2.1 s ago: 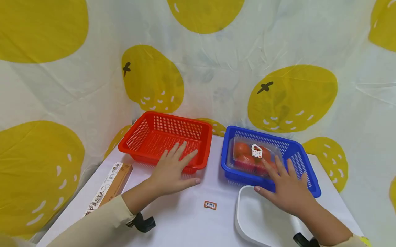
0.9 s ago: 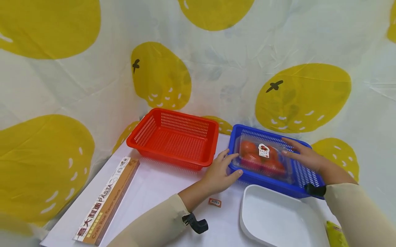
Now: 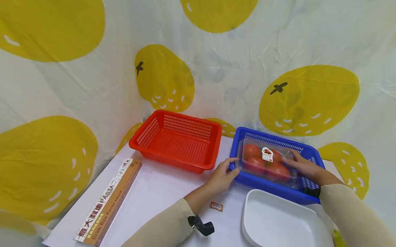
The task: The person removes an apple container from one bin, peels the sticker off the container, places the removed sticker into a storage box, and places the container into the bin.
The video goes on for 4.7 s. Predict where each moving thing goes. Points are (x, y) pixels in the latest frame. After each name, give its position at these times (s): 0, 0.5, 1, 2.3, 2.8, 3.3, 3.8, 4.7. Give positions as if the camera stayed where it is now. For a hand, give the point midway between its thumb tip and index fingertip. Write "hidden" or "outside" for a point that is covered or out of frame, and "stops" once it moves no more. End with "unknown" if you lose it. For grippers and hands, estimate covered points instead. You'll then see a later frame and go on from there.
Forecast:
clear plastic container of red fruit: (267, 161) (267, 161) (269, 160) (289, 164) (263, 183) (217, 194) (168, 208) (159, 213)
white sticker with red fruit picture: (267, 154) (267, 154) (268, 153) (291, 155) (265, 174) (220, 184) (171, 201) (161, 206)
left hand: (244, 165) (244, 164) (243, 164) (251, 143) (244, 143) (204, 160) (161, 173) (156, 184)
right hand: (289, 153) (288, 152) (289, 151) (322, 154) (296, 168) (252, 181) (204, 196) (194, 198)

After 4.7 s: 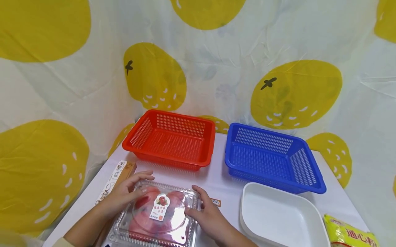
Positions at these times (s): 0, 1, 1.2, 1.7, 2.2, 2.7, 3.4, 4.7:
white sticker with red fruit picture: (160, 207) (158, 209) (159, 209) (163, 208) (218, 199) (267, 209) (262, 218) (262, 217)
left hand: (154, 185) (153, 187) (154, 187) (154, 188) (155, 188) (155, 188) (155, 187) (141, 136)
right hand: (192, 196) (164, 201) (165, 199) (169, 197) (217, 185) (272, 198) (270, 213) (194, 198)

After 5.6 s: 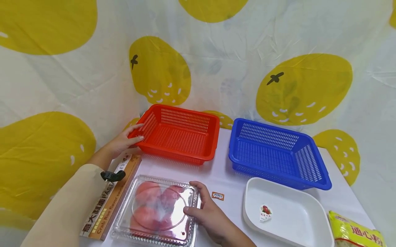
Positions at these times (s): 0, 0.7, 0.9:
clear plastic container of red fruit: (158, 209) (172, 199) (186, 173)
right hand: (190, 197) (205, 180) (221, 155)

